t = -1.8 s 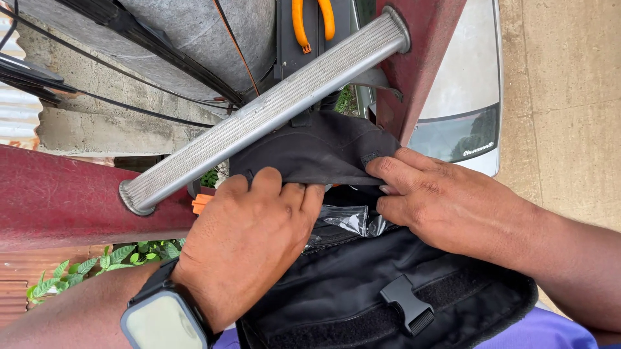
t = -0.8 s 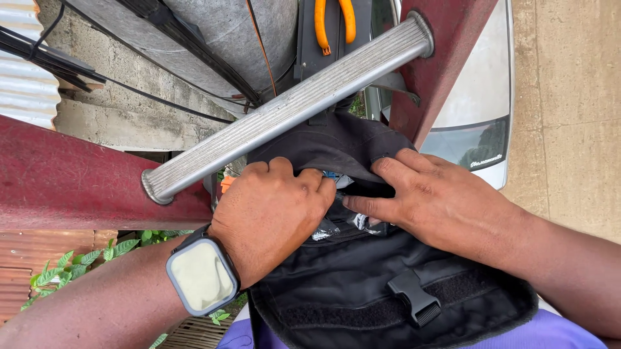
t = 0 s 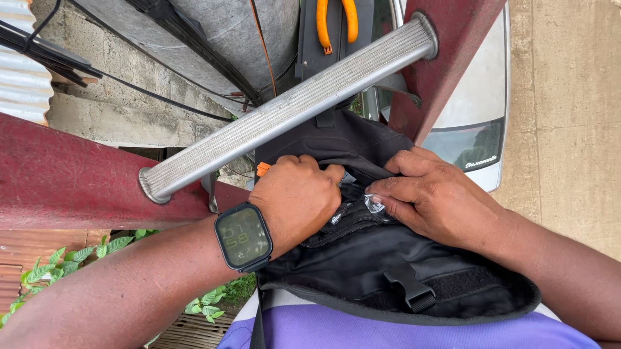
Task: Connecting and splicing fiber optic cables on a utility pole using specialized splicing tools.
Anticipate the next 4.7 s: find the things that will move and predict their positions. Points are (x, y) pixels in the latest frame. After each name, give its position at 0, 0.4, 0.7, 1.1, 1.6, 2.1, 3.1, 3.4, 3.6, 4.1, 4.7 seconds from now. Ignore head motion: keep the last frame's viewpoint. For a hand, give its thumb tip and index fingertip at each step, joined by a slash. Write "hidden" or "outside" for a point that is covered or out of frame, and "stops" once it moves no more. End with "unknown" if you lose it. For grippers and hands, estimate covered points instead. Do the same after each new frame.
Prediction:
small orange cable clip: hidden (364, 216) (379, 171) hidden hidden hidden hidden hidden hidden hidden hidden
orange fiber length guide: (263, 170) (286, 172) (307, 173) (355, 177) (377, 180) hidden hidden hidden hidden hidden hidden
left hand: (311, 200)/(307, 194) (354, 222)/(344, 213) (365, 185)/(370, 163) (412, 192)/(415, 166) (442, 197)/(426, 185) (402, 169)/(391, 137) unknown
right hand: (378, 206)/(370, 190) (390, 188)/(373, 165) (408, 174)/(394, 148) (415, 196)/(425, 170) (427, 191)/(441, 173) unknown

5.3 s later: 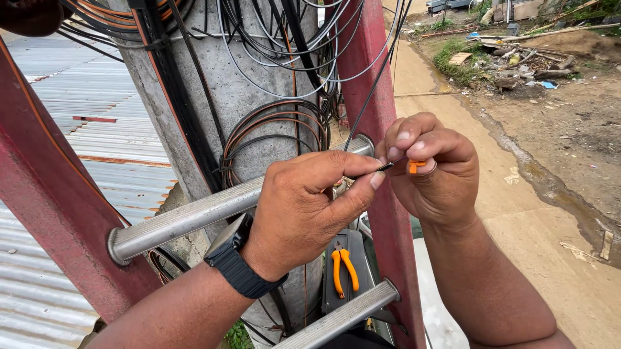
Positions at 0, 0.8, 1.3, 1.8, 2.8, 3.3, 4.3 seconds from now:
small orange cable clip: (415, 166) (405, 182) (400, 185) (413, 208) (410, 212) (404, 228) (397, 194)
orange fiber length guide: hidden hidden hidden hidden hidden (343, 216) (268, 200)
black fiber drop cable: (380, 169) (387, 183) (384, 185) (335, 154) (340, 151) (342, 154) (311, 163)
left hand: (374, 185)/(375, 167) (384, 197)/(383, 186) (379, 195)/(378, 187) (391, 225)/(370, 228) (388, 228)/(370, 227) (383, 239)/(377, 242) (362, 203)/(354, 196)
right hand: (426, 173)/(417, 158) (417, 186)/(401, 172) (407, 187)/(396, 179) (419, 208)/(409, 200) (415, 218)/(403, 206) (397, 233)/(398, 226) (389, 196)/(390, 191)

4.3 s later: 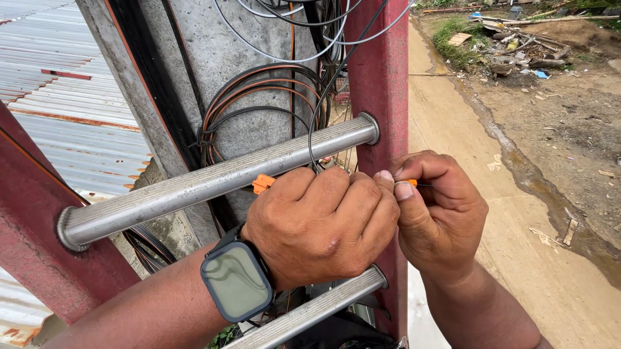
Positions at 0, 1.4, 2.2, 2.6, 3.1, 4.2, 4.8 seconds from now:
small orange cable clip: (411, 183) (409, 178) (428, 215) (425, 211) (419, 201) (460, 117) (413, 144)
orange fiber length guide: (264, 183) (264, 170) hidden hidden hidden (331, 138) (348, 107)
black fiber drop cable: (311, 141) (314, 131) (330, 134) (330, 131) (324, 124) (415, 74) (425, 88)
left hand: (379, 195)/(370, 185) (375, 192)/(380, 176) (410, 220)/(400, 208) (407, 217)/(401, 206) (400, 202)/(398, 193) (334, 153)/(355, 106) (343, 120)/(346, 116)
right hand: (402, 185)/(402, 179) (406, 187)/(406, 174) (422, 215)/(429, 196) (414, 208)/(428, 195) (406, 198)/(423, 185) (413, 108)/(412, 101) (397, 122)/(404, 118)

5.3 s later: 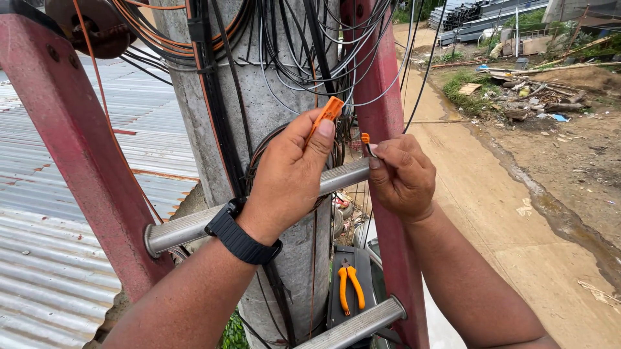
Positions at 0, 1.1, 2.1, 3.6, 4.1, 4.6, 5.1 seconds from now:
small orange cable clip: (366, 139) (380, 104) (355, 88) hidden hidden hidden hidden
orange fiber length guide: (326, 116) (354, 149) (326, 120) (300, 105) (302, 108) (295, 112) (316, 124)
black fiber drop cable: (404, 132) (381, 129) (399, 107) (330, 110) (335, 115) (328, 123) (369, 124)
left hand: (330, 125)/(341, 113) (353, 158)/(357, 132) (321, 133)/(325, 102) (286, 115)/(282, 77) (287, 112)/(291, 85) (293, 120)/(281, 79) (317, 138)/(304, 101)
right hand: (373, 154)/(377, 148) (380, 148)/(381, 136) (418, 122)/(429, 115) (356, 116)/(357, 115) (357, 121)/(366, 120) (353, 128)/(357, 125) (336, 144)/(333, 112)

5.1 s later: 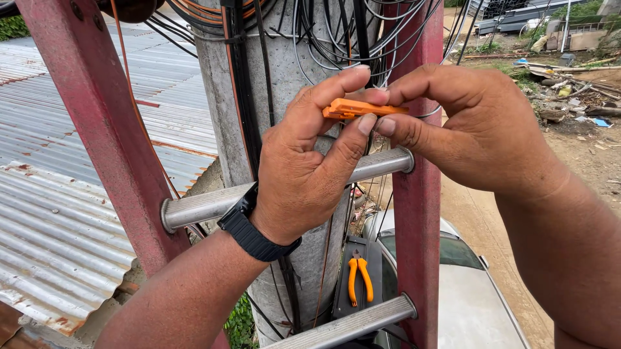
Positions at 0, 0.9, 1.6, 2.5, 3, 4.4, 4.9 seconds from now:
orange fiber length guide: (364, 110) (366, 113) (371, 113) (371, 118) (373, 114) (516, 176) hidden
black fiber drop cable: (425, 114) (424, 108) (412, 107) (446, 62) (422, 123) (521, 123) hidden
left hand: (366, 124)/(356, 82) (365, 121)/(370, 96) (373, 126)/(378, 97) (364, 127)/(363, 102) (355, 125)/(355, 92) (382, 193)/(378, 166) (383, 195)/(380, 167)
right hand: (383, 133)/(382, 98) (391, 119)/(387, 102) (381, 124)/(379, 103) (384, 134)/(377, 118) (386, 137)/(378, 104) (529, 149)/(512, 143) (460, 207)/(447, 191)

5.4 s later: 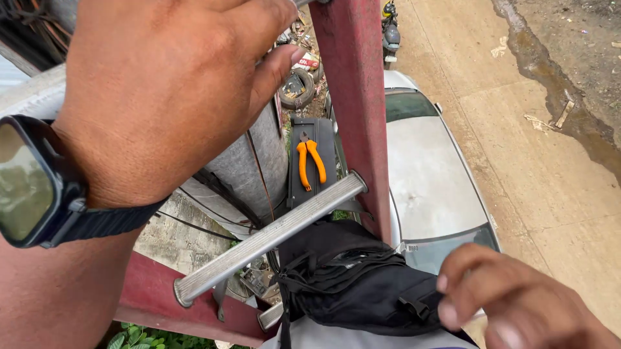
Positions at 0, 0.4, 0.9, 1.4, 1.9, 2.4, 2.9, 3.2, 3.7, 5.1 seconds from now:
green fiber optic connector: hidden hidden (375, 233) (387, 222) (378, 248) (381, 264) hidden hidden hidden hidden
left hand: (270, 76)/(265, 42) (337, 271)/(385, 228) (346, 254)/(365, 227) (313, 234)/(323, 184) (357, 273)/(336, 258) (334, 217)/(330, 215) (327, 250)/(321, 248) (311, 249)/(306, 249) (318, 275)/(308, 265) (293, 295)/(284, 292)
right hand: outside (461, 315)/(439, 294) (377, 248)/(373, 223) (401, 233)/(396, 219) (391, 256)/(386, 247) (397, 269)/(392, 256) (526, 340)/(510, 345) (514, 346)/outside (392, 318)/(357, 290) (276, 151)/(278, 124)

